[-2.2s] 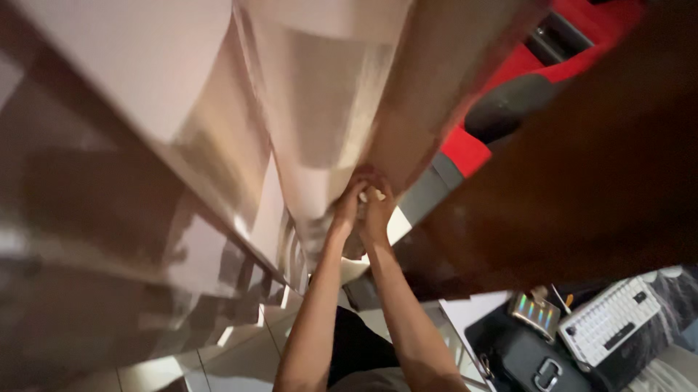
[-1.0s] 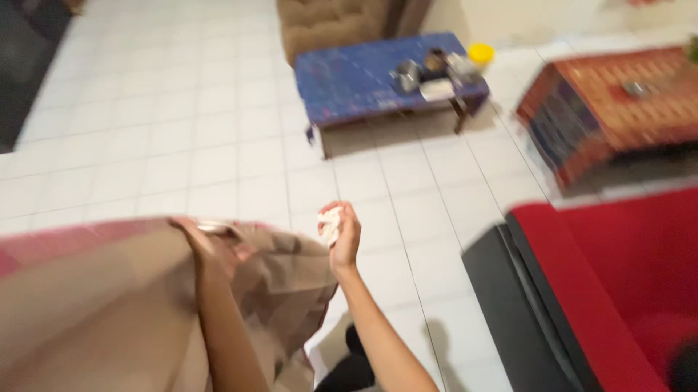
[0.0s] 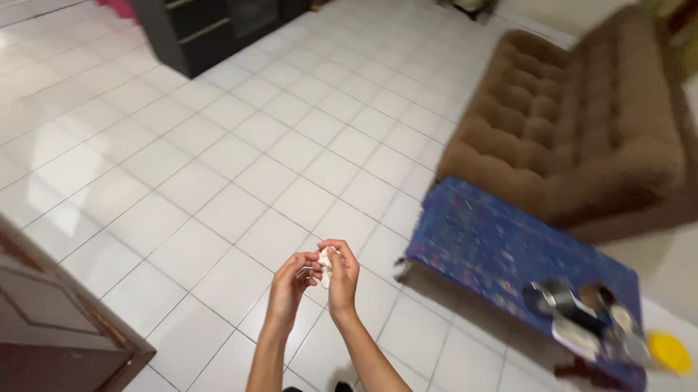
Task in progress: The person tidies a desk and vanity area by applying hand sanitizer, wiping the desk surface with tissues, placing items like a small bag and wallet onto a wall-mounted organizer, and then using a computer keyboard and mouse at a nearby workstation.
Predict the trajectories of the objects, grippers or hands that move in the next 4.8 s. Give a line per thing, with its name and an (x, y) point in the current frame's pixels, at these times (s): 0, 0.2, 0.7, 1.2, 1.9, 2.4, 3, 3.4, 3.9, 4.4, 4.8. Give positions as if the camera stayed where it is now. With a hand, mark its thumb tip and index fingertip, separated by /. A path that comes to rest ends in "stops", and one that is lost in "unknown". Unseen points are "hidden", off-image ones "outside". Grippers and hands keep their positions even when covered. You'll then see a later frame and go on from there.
crumpled white tissue: (325, 266) (298, 231) (202, 142) (125, 74) (9, 18) outside outside outside outside outside outside
left hand: (300, 259)/(317, 259) (288, 234)/(288, 228) (214, 144)/(206, 133) (121, 77)/(133, 85) outside/(3, 42) outside outside outside outside outside outside
right hand: (331, 249)/(321, 248) (300, 220)/(291, 215) (220, 133)/(203, 133) (144, 66)/(137, 69) (13, 23)/(19, 36) outside outside outside outside outside outside

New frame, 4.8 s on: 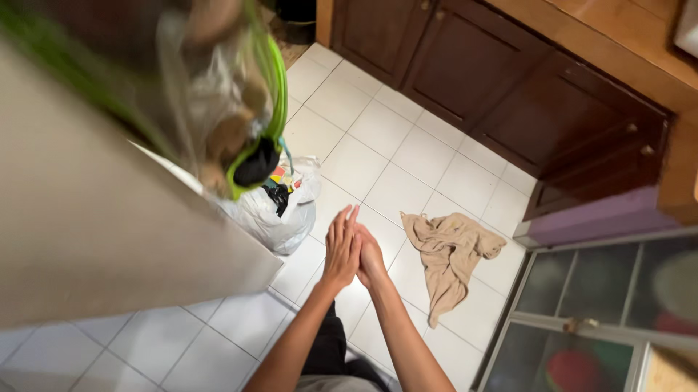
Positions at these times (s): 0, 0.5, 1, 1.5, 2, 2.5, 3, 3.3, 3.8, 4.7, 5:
crumpled white tissue: (338, 261) (340, 165) (276, 174) hidden hidden hidden hidden hidden hidden hidden hidden
left hand: (357, 234)/(354, 207) (316, 200)/(314, 197) (285, 188)/(287, 186) (300, 217)/(301, 213) (286, 277)/(288, 269) (233, 388)/(231, 381) outside outside outside outside outside
right hand: (356, 231)/(343, 223) (343, 161)/(335, 164) (299, 159)/(303, 167) (305, 192)/(303, 201) (287, 254)/(287, 266) (228, 370)/(231, 379) outside outside outside outside outside

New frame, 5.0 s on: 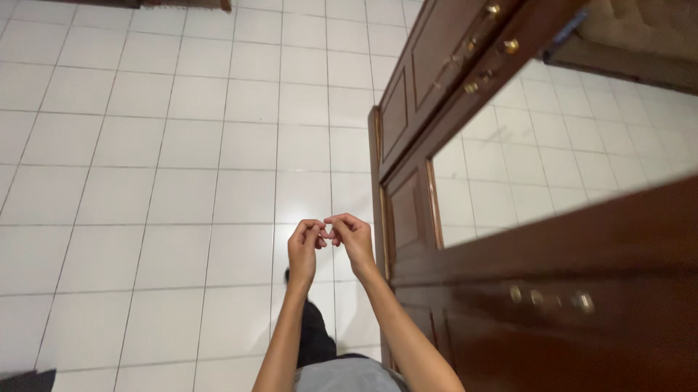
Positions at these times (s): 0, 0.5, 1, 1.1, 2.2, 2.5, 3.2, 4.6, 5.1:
left hand: (315, 225)/(323, 228) (315, 105)/(322, 107) (347, 35)/(352, 38) (348, 28)/(353, 31) outside outside outside outside outside
right hand: (334, 218)/(326, 220) (344, 101)/(331, 112) (366, 35)/(354, 43) (367, 26)/(355, 33) outside outside outside outside outside

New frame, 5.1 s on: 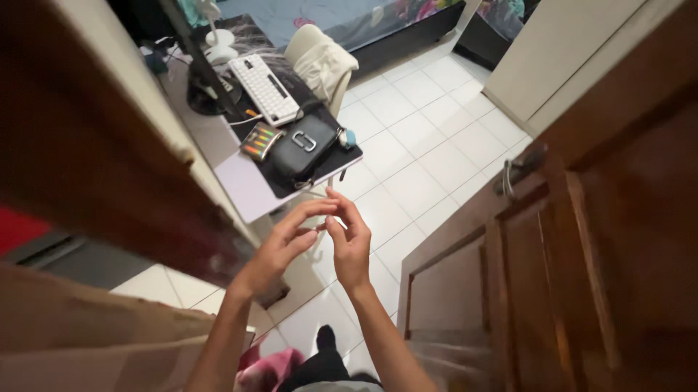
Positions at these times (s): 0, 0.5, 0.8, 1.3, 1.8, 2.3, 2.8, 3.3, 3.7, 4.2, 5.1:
left hand: (314, 234)/(332, 210) (417, 75)/(421, 58) (456, 38)/(463, 36) (538, 19)/(545, 18) (601, 46)/(605, 50) (686, 119)/(689, 125) outside outside (694, 207)/(696, 212) outside outside
right hand: (330, 218)/(328, 190) (429, 53)/(420, 48) outside outside (638, 51)/(629, 51) outside outside outside (679, 246)/(675, 247) outside outside

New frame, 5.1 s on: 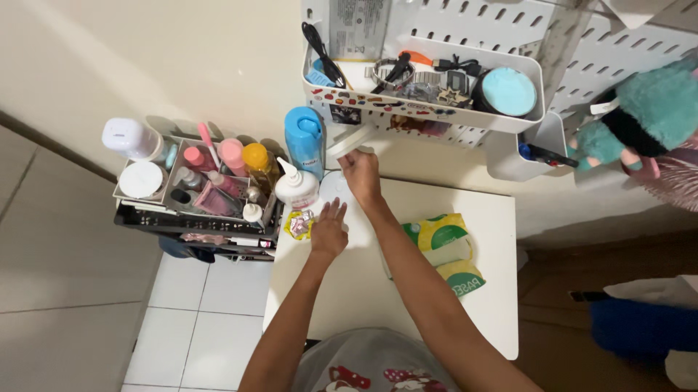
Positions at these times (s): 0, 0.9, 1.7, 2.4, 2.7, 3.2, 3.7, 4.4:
green and yellow tissue pack: (442, 256) (442, 256) (448, 253) (393, 202) stops
left hand: (340, 231)/(343, 202) (348, 220)/(347, 204) (413, 246)/(402, 257) (369, 173)/(359, 175) (371, 184)/(364, 181) (403, 252)/(402, 247) (432, 303)/(428, 326) outside
right hand: (338, 156)/(345, 159) (352, 171)/(357, 167) (409, 212)/(407, 206) (416, 191)/(427, 174) (418, 193)/(430, 177) (418, 249)/(421, 258) (456, 312)/(458, 327) outside

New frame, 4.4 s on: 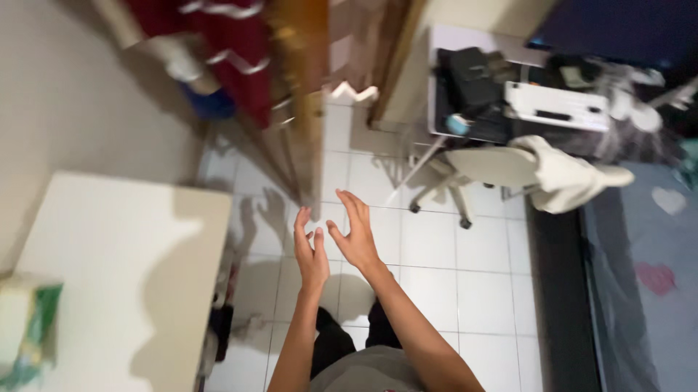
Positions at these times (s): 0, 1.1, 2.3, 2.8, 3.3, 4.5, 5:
small black handbag with blue charm: (471, 79) (471, 79) (489, 64) (492, 70) (486, 70) (368, 237) (292, 378)
left hand: (318, 229)/(305, 208) (484, 117)/(476, 105) (480, 69)/(470, 68) (478, 71)/(465, 71) (495, 71)/(462, 70) (367, 240)/(325, 237) (295, 385)/outside
right hand: (328, 224)/(338, 191) (498, 115)/(510, 93) (506, 68)/(507, 52) (513, 80)/(502, 65) (504, 78)/(495, 66) (394, 217)/(387, 217) (310, 350)/(306, 342)

